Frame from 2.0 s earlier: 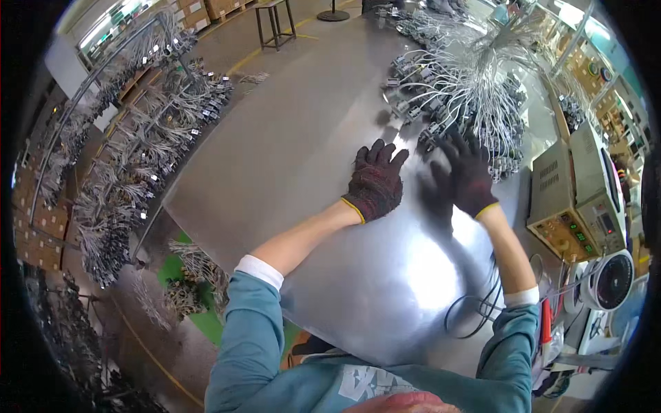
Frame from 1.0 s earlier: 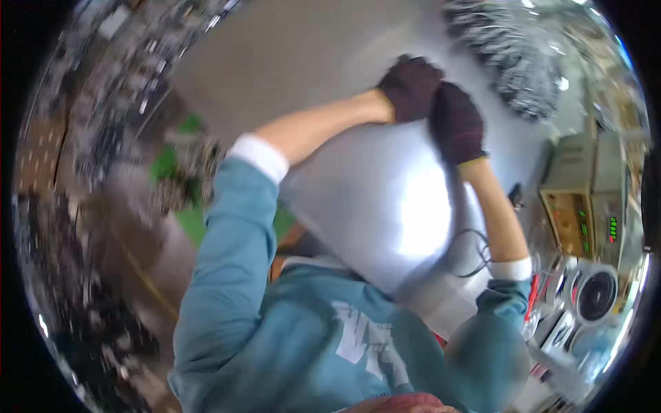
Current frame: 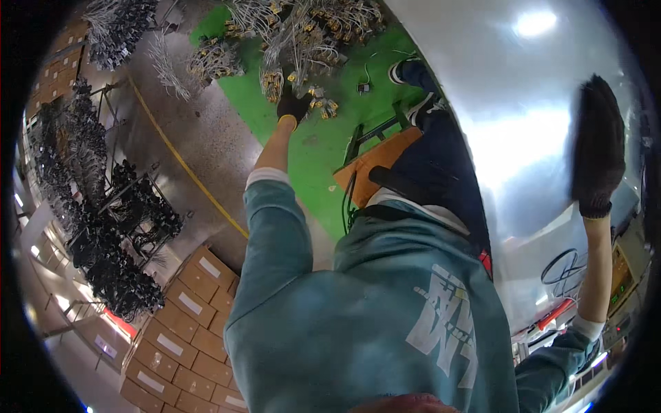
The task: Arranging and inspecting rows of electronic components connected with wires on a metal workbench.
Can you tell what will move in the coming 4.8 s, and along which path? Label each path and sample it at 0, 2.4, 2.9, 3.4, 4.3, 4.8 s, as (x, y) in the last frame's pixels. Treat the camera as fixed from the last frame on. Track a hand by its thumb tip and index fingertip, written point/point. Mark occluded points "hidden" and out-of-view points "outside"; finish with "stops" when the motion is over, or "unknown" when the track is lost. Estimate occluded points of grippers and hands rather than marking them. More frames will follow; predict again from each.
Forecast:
bundle of wired grey and yellow components: (289, 67) (260, 94) (255, 108) (353, 106) (174, 94) (152, 109)
left hand: (312, 93)/(289, 81) (191, 96)/(197, 106) (278, 61)/(286, 56) (337, 106)/(336, 107) (132, 127)/(121, 116) (43, 170)/(29, 156)
right hand: (590, 124)/(592, 86) (599, 100)/(586, 78) (611, 99)/(607, 80) (557, 74)/(550, 46) (573, 124)/(584, 89) (538, 202)/(571, 155)

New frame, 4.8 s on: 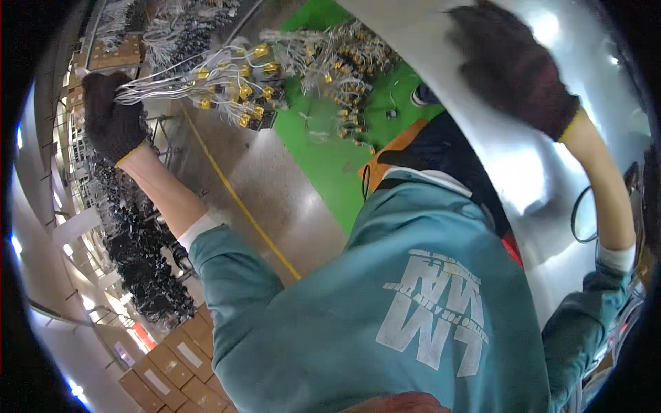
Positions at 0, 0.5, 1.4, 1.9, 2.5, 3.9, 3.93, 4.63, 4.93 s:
bundle of wired grey and yellow components: (212, 85) (287, 19) hidden hidden hidden hidden hidden hidden hidden

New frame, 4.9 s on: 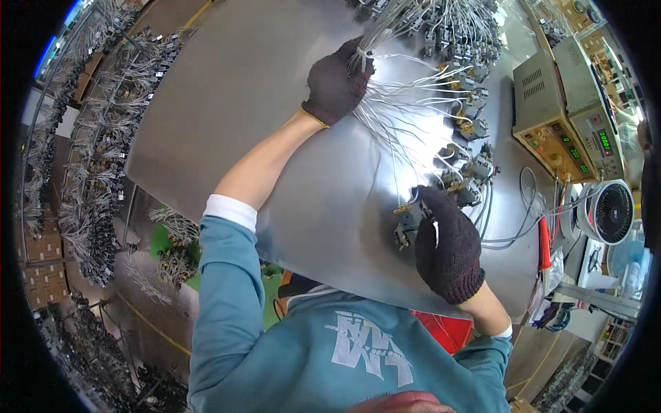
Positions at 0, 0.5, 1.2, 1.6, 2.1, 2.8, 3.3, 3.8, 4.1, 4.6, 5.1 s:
bundle of wired grey and yellow components: (413, 129) (408, 131) (415, 133) (396, 141) (386, 128) (377, 116) (380, 118) (374, 118) (374, 119) (385, 127) (380, 131)
left hand: (371, 65)/(365, 51) (366, 63)/(360, 44) (365, 58)/(361, 41) (368, 60)/(365, 48) (359, 44)/(361, 37) (341, 39)/(346, 35) (346, 46)/(351, 41) (349, 47)/(354, 39) (355, 44)/(358, 36) (323, 95)/(317, 59) (367, 128)/(388, 112)
right hand: (430, 227)/(421, 197) (416, 215)/(415, 185) (457, 187)/(486, 143) (464, 186)/(489, 143) (472, 192)/(470, 148) (487, 113)/(489, 127) (498, 109)/(497, 89) (473, 83)/(465, 72) (462, 115)/(456, 102) (468, 114)/(465, 102) (471, 118)/(465, 106)

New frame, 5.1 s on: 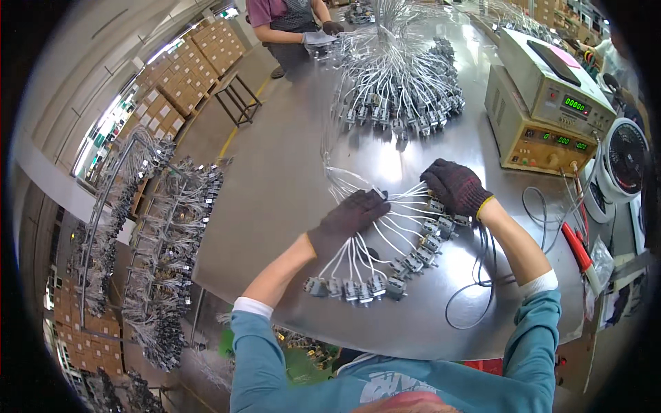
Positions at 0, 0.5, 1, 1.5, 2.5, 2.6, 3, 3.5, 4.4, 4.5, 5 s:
bundle of wired grey and yellow components: (377, 222) (391, 221) (390, 242) (384, 242) (383, 245) (384, 245) (384, 245) (382, 246) stops
black test probe with cable: (463, 210) (463, 210) (463, 210) (464, 214) (459, 210) (456, 213) (458, 215) (452, 226) (459, 240) (460, 239) (441, 242)
left hand: (373, 222)/(385, 204) (395, 232)/(407, 198) (390, 230)/(404, 215) (374, 253)/(402, 219) (368, 251)/(402, 214) stops
right hand: (435, 188)/(431, 179) (442, 187)/(437, 183) (478, 242)/(485, 212) (474, 249)/(472, 209) (465, 212)/(467, 202) (464, 215)/(462, 204) (468, 221)/(461, 210) (461, 228)/(455, 218) (471, 245)/(465, 232) (472, 246)/(465, 233) (453, 245)/(446, 235)

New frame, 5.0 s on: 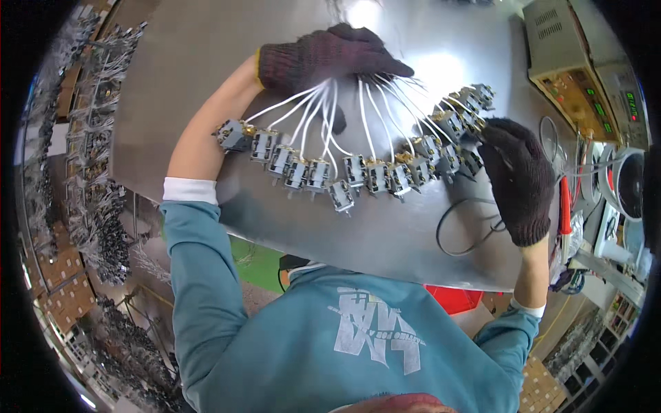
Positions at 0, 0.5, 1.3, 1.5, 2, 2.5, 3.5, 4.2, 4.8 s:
bundle of wired grey and yellow components: (362, 116) (362, 118) (360, 116) (360, 117) (359, 119) (355, 117) (344, 108) (336, 101) (379, 91)
black test probe with cable: (498, 151) (489, 160) (491, 195) (495, 192) (489, 196) (465, 184) (443, 186) (413, 202) (472, 167)
left hand: (343, 116)/(411, 73) (345, 122)/(409, 75) (345, 116)/(409, 75) (343, 111)/(406, 73) (351, 101)/(407, 75) (338, 114)/(400, 68) (346, 107)/(391, 66) (333, 105)/(380, 59) (376, 101)/(403, 40)
right hand: (492, 153)/(490, 134) (484, 160)/(483, 138) (488, 202)/(488, 184) (493, 195)/(492, 177) (484, 204)/(479, 186) (460, 182)/(463, 162) (436, 183)/(438, 162) (407, 200)/(407, 178) (464, 171)/(457, 148)

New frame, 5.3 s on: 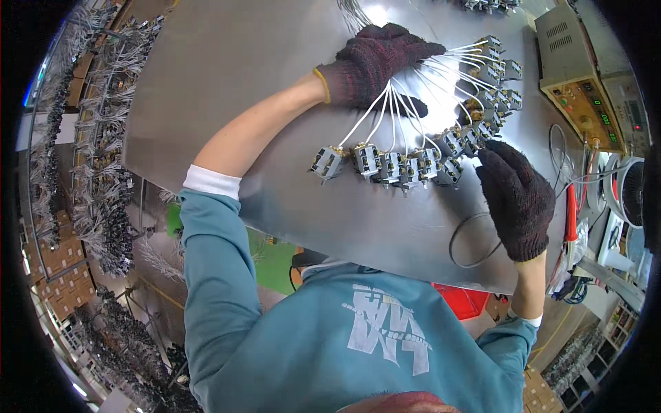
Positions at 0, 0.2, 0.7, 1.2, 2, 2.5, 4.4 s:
bundle of wired grey and yellow components: (423, 100) (424, 96) (423, 96) (425, 96) (427, 92) (430, 90) (439, 78)
black test probe with cable: (501, 170) (503, 163) (486, 160) (490, 181) (490, 168) (491, 179) (474, 178)
left hand: (422, 108)/(439, 50) (423, 107)/(438, 47) (421, 103)/(438, 46) (424, 107)/(437, 46) (433, 99)/(422, 39) (429, 94)/(414, 34) (428, 195)/(494, 137)
right hand: (491, 173)/(488, 153) (492, 168)/(490, 148) (485, 172)/(476, 152) (487, 193)/(486, 175) (488, 177)/(483, 158) (489, 184)/(485, 167) (473, 197)/(468, 173)

